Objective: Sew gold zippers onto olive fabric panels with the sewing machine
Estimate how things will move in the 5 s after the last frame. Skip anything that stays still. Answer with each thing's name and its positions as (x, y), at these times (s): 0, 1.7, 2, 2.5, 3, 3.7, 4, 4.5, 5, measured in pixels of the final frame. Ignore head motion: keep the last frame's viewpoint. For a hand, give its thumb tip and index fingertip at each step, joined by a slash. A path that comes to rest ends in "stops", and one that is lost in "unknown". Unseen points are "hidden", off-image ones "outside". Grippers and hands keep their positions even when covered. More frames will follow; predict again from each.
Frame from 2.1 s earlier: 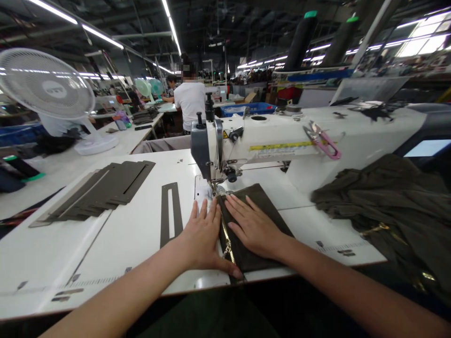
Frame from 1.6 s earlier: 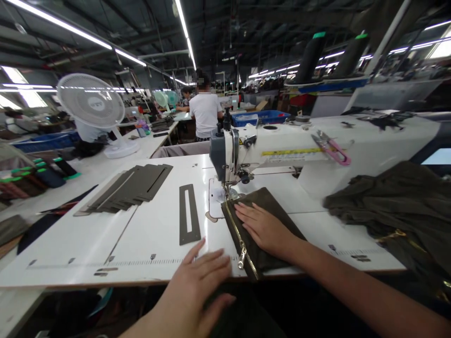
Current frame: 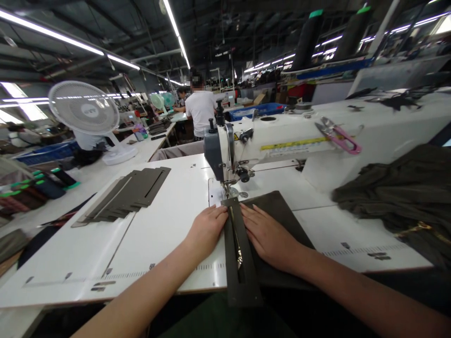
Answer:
olive fabric panel with gold zipper: (271, 239) (272, 238) (273, 240) (265, 227) (263, 219) (264, 218) (263, 218) (262, 208) (263, 209)
slotted olive facing strip: (238, 249) (227, 231) (239, 245) (236, 234) (237, 228) (238, 226) (237, 225) (233, 214) (234, 209)
right hand: (247, 229)/(231, 214) (238, 223)/(231, 203) (240, 229)/(231, 206) (239, 222)/(227, 203) (240, 216)/(229, 201) (240, 213)/(228, 196) (239, 213)/(228, 197) (238, 237)/(232, 225) (239, 238)/(229, 231)

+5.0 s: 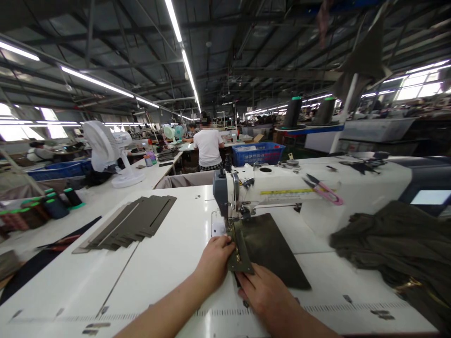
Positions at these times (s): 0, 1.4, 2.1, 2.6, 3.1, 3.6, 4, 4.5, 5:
olive fabric panel with gold zipper: (266, 250) (261, 231) (260, 228) (259, 227) (262, 227) (264, 225) (265, 225) (264, 226) (261, 226)
slotted olive facing strip: (238, 247) (235, 227) (233, 224) (232, 227) (235, 228) (236, 226) (236, 227) stops
left hand: (231, 256)/(238, 246) (225, 235)/(233, 234) (227, 235)/(232, 238) (226, 231)/(225, 241) (236, 249)/(241, 248) (234, 248)/(237, 251) (235, 249)/(237, 250) (236, 253)/(238, 254) (233, 252)/(238, 248)
right hand: (243, 281)/(234, 272) (237, 250)/(232, 251) (237, 234)/(233, 236) (237, 233)/(235, 236) (239, 227)/(237, 230) (242, 227)/(241, 227) (242, 224)/(243, 225) (243, 222)/(244, 221) (246, 248)/(239, 248)

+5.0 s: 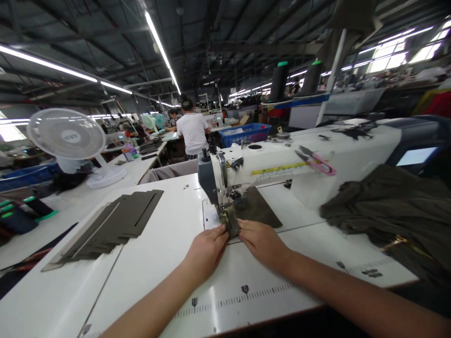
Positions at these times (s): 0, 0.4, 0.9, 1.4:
left hand: (226, 240)/(232, 235) (229, 236)/(232, 235) (229, 228)/(231, 229) (224, 222)/(224, 227)
right hand: (240, 234)/(232, 235) (240, 232)/(235, 235) (238, 225)/(233, 228) (235, 215)/(232, 222)

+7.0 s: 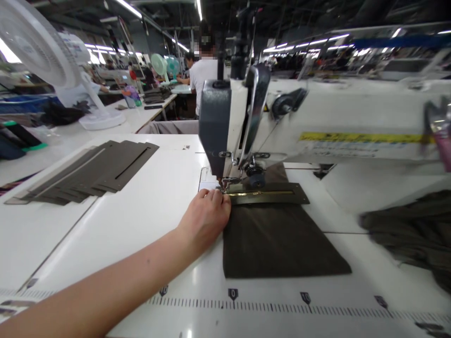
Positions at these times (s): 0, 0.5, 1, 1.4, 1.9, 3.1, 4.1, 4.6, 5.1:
olive fabric panel with gold zipper: (276, 230) (269, 226) (269, 225) (279, 228) (264, 225) (258, 226) (267, 227) (264, 226) (264, 225)
slotted olive facing strip: (264, 193) (262, 193) (263, 197) (269, 209) (267, 199) (265, 187) stops
left hand: (222, 205)/(225, 202) (214, 204)/(223, 201) (214, 209)/(221, 206) (214, 232)/(234, 227) (211, 202)/(221, 202) (217, 196)/(223, 198) (211, 191)/(218, 192) (211, 190)/(217, 190) (217, 195)/(222, 195)

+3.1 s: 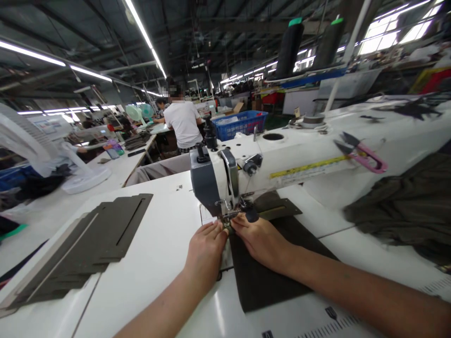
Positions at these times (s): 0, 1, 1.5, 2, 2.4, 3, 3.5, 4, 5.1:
olive fabric panel with gold zipper: (271, 253) (279, 251) (276, 250) (275, 251) (278, 253) (272, 249) (248, 305) (248, 310) (284, 279)
slotted olive facing strip: (264, 212) (263, 212) (263, 212) (263, 214) (265, 212) (261, 213) (264, 278) (263, 279) (249, 284)
left hand: (226, 234)/(231, 233) (218, 230)/(224, 229) (218, 229)/(224, 227) (225, 233)/(229, 231) (227, 234)/(231, 233) (223, 232)/(228, 233) (251, 289)/(258, 280) (244, 274)/(252, 261) (240, 305)/(252, 301)
right hand: (240, 230)/(229, 231) (236, 237)/(238, 230) (237, 240)/(234, 231) (238, 243)/(238, 241) (240, 230)/(231, 228) (245, 225)/(241, 217) (280, 291)/(297, 318) (278, 286)/(288, 309) (261, 219)/(252, 207)

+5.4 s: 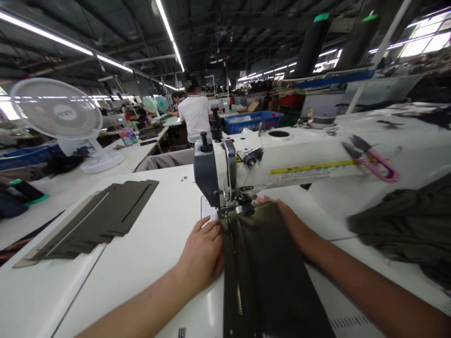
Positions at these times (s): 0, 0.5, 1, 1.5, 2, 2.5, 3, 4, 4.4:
olive fabric panel with gold zipper: (271, 268) (274, 273) (276, 270) (275, 268) (275, 269) (270, 260) (273, 263) (263, 231) (259, 227)
slotted olive facing strip: (237, 272) (238, 276) (242, 274) (240, 273) (243, 276) (239, 268) (235, 265) (230, 236) (233, 231)
left hand: (222, 252)/(231, 247) (222, 256)/(228, 247) (222, 250)/(226, 237) (220, 248)/(233, 234) (221, 251)/(233, 235) (222, 262)/(237, 248) (223, 267)/(235, 257) (220, 241)/(233, 236) (217, 239)/(230, 236)
right hand: (264, 214)/(257, 206) (268, 210)/(274, 213) (244, 228)/(240, 222) (235, 240)/(227, 225) (238, 242)/(228, 230) (251, 260)/(239, 252) (248, 305)/(231, 284) (238, 258)/(226, 245) (235, 224)/(235, 221)

